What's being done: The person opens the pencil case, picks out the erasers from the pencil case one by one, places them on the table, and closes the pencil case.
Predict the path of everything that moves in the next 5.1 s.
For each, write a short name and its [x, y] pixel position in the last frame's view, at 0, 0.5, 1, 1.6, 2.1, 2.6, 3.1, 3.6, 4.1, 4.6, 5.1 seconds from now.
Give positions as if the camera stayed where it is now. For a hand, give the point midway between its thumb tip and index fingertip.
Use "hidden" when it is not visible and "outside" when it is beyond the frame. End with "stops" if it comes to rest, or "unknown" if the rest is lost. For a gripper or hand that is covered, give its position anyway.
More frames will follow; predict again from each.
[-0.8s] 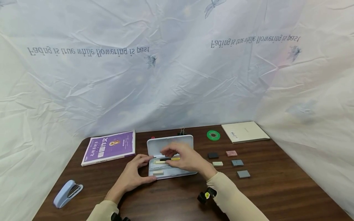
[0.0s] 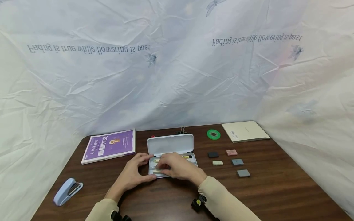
white and grey eraser: [159, 171] [159, 171] [165, 160] [195, 148] [215, 154] [221, 166] [221, 169] [222, 172] [221, 172] [221, 172] hidden
right hand: [158, 173] [159, 172] [166, 163] [196, 151] [217, 158] [223, 169] [224, 173] [224, 176] [220, 169] [203, 150] [194, 154]

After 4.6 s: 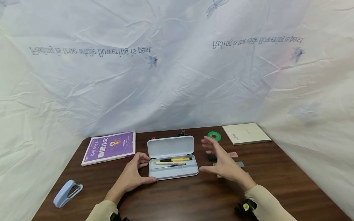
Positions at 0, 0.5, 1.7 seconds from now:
right hand: [203, 153] [194, 156] [190, 165]

